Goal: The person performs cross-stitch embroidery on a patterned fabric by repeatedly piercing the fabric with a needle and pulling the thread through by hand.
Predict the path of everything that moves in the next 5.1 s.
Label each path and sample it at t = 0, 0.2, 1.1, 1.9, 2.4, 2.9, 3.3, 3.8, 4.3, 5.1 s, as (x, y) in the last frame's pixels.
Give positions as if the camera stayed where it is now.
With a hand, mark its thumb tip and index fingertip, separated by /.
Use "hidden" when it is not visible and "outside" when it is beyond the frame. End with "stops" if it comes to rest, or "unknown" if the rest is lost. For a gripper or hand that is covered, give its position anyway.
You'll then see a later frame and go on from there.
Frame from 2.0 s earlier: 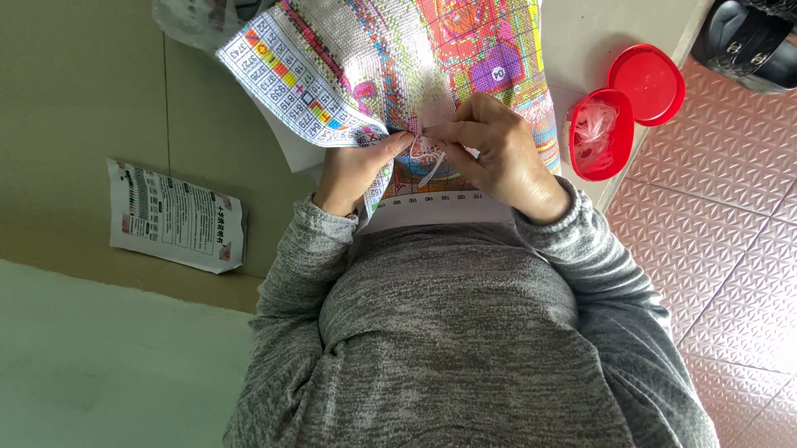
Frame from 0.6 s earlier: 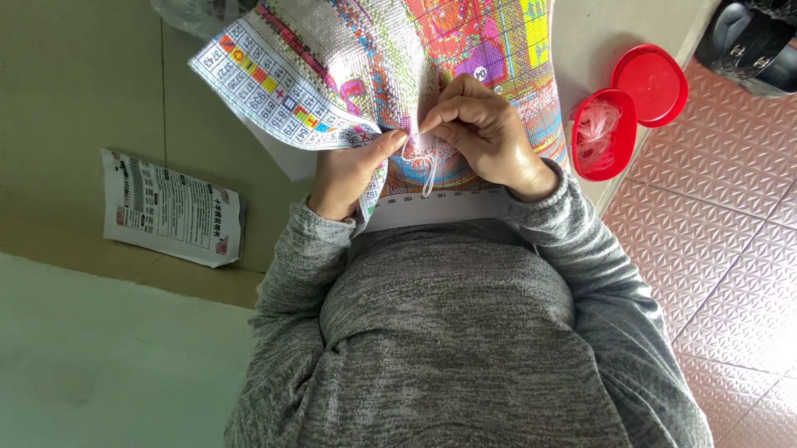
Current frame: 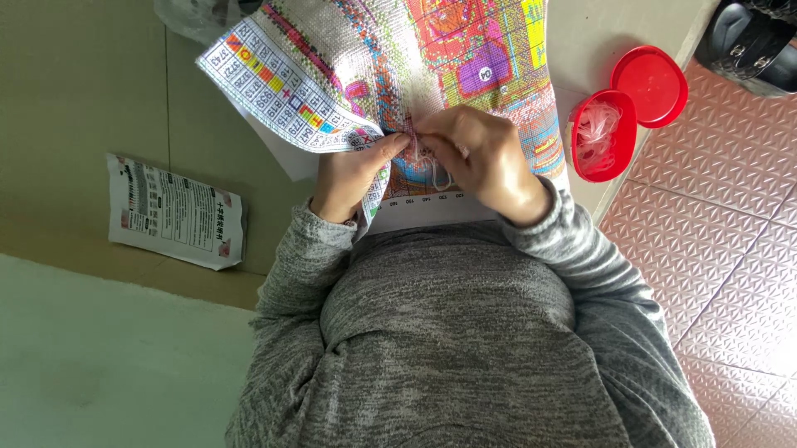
needle with pale pink thread: (415, 134) (410, 132) (480, 293) (422, 142) (416, 143) (418, 143) (417, 145) (411, 149) (474, 113) (529, 165)
left hand: (402, 143)/(386, 119) (421, 138)/(388, 122) (403, 139)/(386, 121) (405, 150)/(369, 97) (405, 150)/(374, 103) (405, 150)/(388, 122) (407, 154)/(386, 119) (407, 145)/(376, 106) (400, 149)/(375, 111) (402, 147)/(376, 115)
right hand: (424, 137)/(421, 128) (414, 137)/(402, 137) (545, 406)/(552, 400) (445, 145)/(430, 142) (437, 142)/(430, 140) (435, 135)/(426, 137) (425, 146)/(428, 134) (417, 156)/(407, 160) (502, 87)/(494, 83) (561, 153)/(571, 152)

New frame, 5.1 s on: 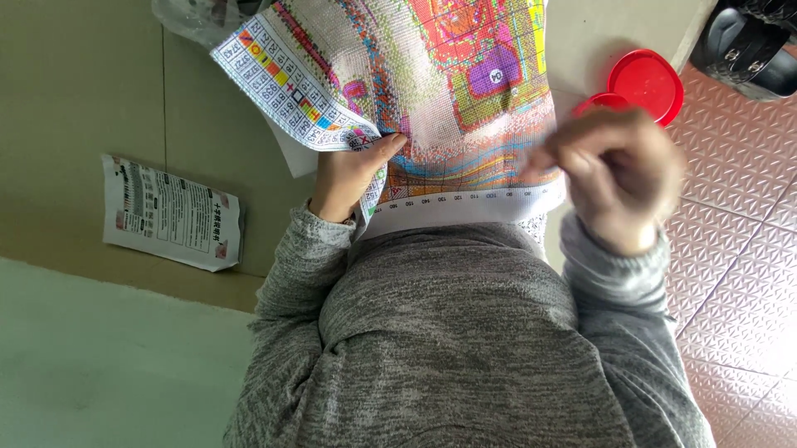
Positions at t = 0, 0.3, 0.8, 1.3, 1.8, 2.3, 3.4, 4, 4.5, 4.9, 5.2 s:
needle with pale pink thread: (529, 164) (489, 171) (438, 180) (423, 147) (421, 147) (422, 149) (407, 144) (455, 247) (458, 303) (428, 188) (422, 152)
left hand: (402, 147)/(376, 115) (403, 143)/(383, 115) (415, 147)/(380, 106) (407, 151)/(375, 104) (408, 153)/(384, 113) (409, 150)/(398, 139) (416, 150)/(386, 117) (407, 149)/(388, 130) (403, 148)/(384, 123) (419, 153)/(385, 108) (405, 155)/(372, 103)
right hand: (561, 153)/(571, 151) (619, 325)/(628, 328) (470, 188)/(463, 195) (444, 147)/(432, 144) (442, 145)/(431, 144) (437, 139)/(429, 140) (414, 150)/(404, 145) (464, 285)/(464, 280) (513, 403)/(514, 394) (457, 184)/(457, 183) (442, 149)/(432, 147)

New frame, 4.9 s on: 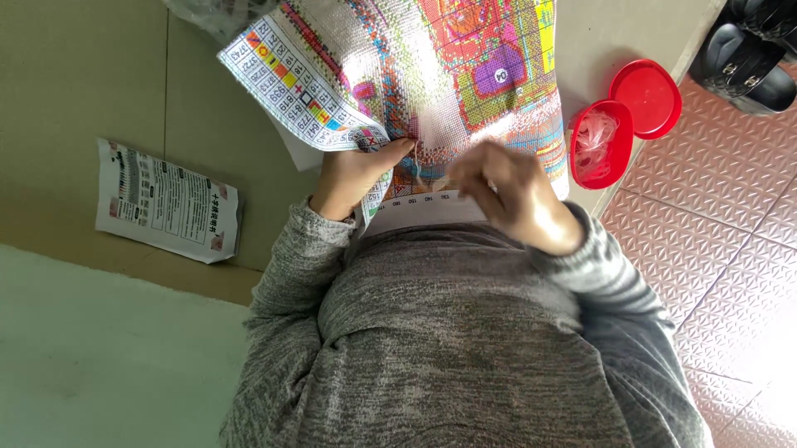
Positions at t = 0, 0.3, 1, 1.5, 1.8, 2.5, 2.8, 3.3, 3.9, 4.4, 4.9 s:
needle with pale pink thread: (431, 184) (426, 148) (420, 144) (422, 146) (421, 147) (425, 173) (525, 258) (440, 169) (420, 147) stops
left hand: (422, 149)/(389, 101) (408, 150)/(376, 96) (409, 150)/(377, 99) (409, 153)/(399, 128) (400, 162)/(409, 139) (412, 149)/(391, 126) (407, 147)/(386, 116) (410, 148)/(377, 106) (408, 153)/(369, 100) (410, 158)/(393, 121) (408, 162)/(401, 136)
right hand: (461, 180)/(460, 179) (446, 145)/(436, 143) (441, 144)/(433, 144) (440, 139)/(431, 141) (433, 144)/(430, 139) (447, 193)/(433, 183) (577, 341)/(576, 336) (455, 165)/(447, 160) (446, 151)/(434, 144) (444, 140)/(433, 144) (436, 146)/(431, 148)

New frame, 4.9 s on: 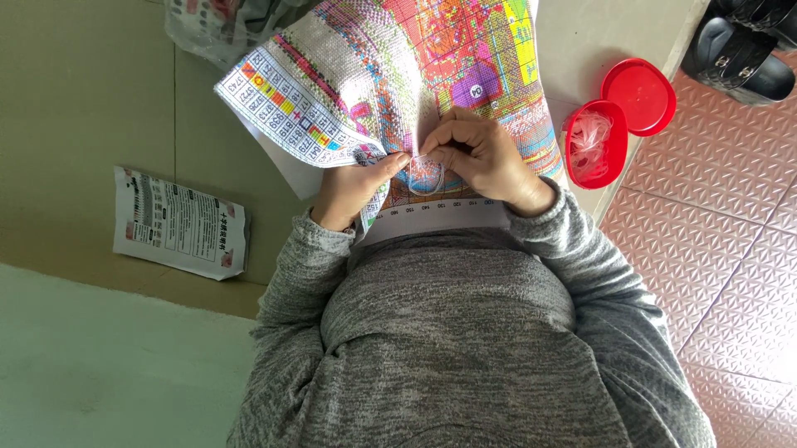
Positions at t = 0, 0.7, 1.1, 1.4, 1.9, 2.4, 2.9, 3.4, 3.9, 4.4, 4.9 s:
colorful patterned cross-stitch fabric: (403, 97) (407, 96) (409, 92) (408, 98) (403, 83) (412, 77) (411, 75) (415, 74) (411, 77) (410, 78) (409, 84)
needle with pale pink thread: (417, 157) (475, 217) (518, 261) (487, 273) (475, 204) (463, 177) (428, 134) (426, 135) (422, 140) (429, 139) (426, 145)
left hand: (405, 169)/(397, 143) (405, 155)/(375, 110) (404, 153)/(379, 115) (404, 161)/(380, 111) (392, 154)/(388, 130) (407, 132)/(385, 87) (404, 140)/(373, 91) (405, 141)/(385, 114) (412, 144)/(388, 110) (415, 138)/(396, 145) (419, 150)/(399, 152)
right hand: (430, 152)/(425, 154) (412, 174)/(408, 179) (567, 349)/(582, 346) (534, 319)/(527, 324) (501, 219)/(495, 218) (486, 155)/(485, 154) (449, 134)/(437, 129) (450, 140)/(435, 135) (435, 137)/(435, 136) (442, 132)/(437, 132) (439, 138)/(433, 137)

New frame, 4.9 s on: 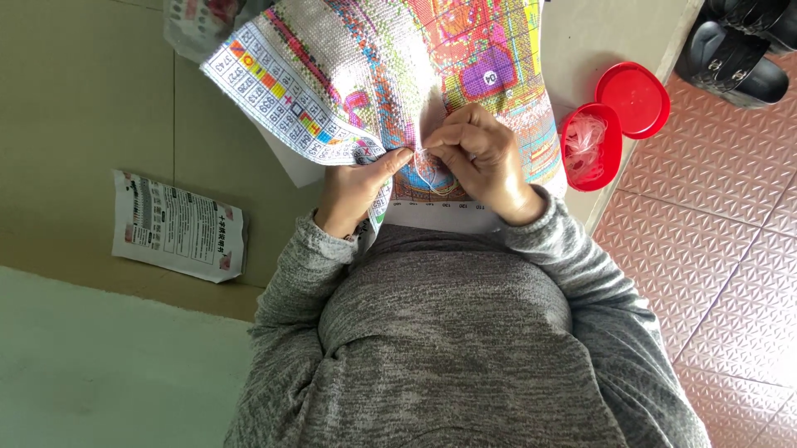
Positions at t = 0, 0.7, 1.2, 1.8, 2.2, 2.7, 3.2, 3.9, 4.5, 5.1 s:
needle with pale pink thread: (420, 151) (431, 167) (548, 239) (572, 213) (599, 175) (459, 148) (425, 151) (427, 144) (421, 139) (421, 141)
left hand: (413, 155)/(393, 157) (408, 150)/(381, 110) (408, 152)/(384, 121) (400, 161)/(370, 116) (396, 161)/(376, 135) (398, 155)/(377, 158) (403, 158)/(381, 153) (405, 170)/(377, 128) (396, 170)/(383, 139) (399, 172)/(384, 135)
right hand: (433, 144)/(427, 143) (456, 164)/(445, 172) (619, 293)/(632, 289) (678, 161)/(685, 176) (711, 145)/(715, 157) (480, 140)/(473, 138) (448, 151)/(437, 147) (434, 135)/(435, 136) stops

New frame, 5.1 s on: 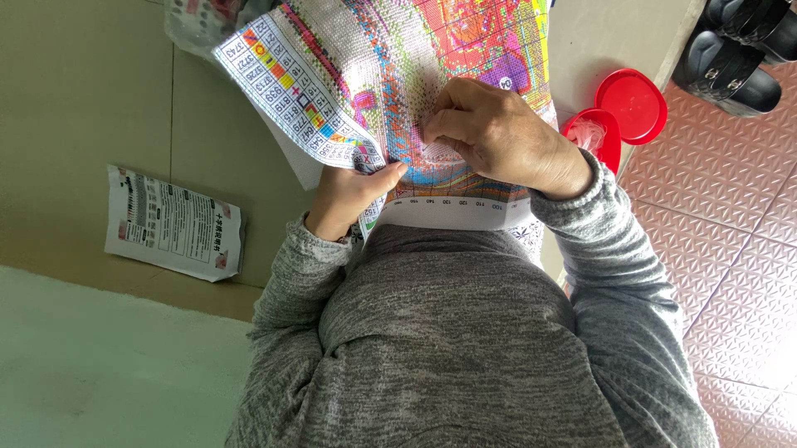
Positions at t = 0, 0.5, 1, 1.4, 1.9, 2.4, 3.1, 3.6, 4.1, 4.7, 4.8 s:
colorful patterned cross-stitch fabric: (413, 93) (413, 94) (414, 95) (413, 94) (389, 94) (401, 91) stops
needle with pale pink thread: (421, 142) (421, 142) (420, 143) (424, 151) (403, 150) (416, 150) (416, 153) (416, 154) (416, 156) (406, 152) (416, 161)
left hand: (399, 172)/(385, 135) (399, 173)/(384, 129) (406, 169)/(385, 128) (410, 149)/(397, 139) (391, 165)/(369, 122) (388, 163)/(371, 153) (390, 168)/(399, 150) (401, 165)/(399, 157) (406, 165)/(392, 138) (409, 150)/(387, 118) (405, 149)/(385, 116)
right hand: (439, 139)/(432, 140) (440, 139)/(431, 139) (440, 139)/(432, 141) (438, 151)/(435, 148) (418, 149)/(413, 145) (431, 145)/(424, 144) (429, 148)/(425, 147) (433, 148)/(426, 149) (431, 149)/(425, 151) (405, 146)/(396, 159) (411, 159)/(401, 174)

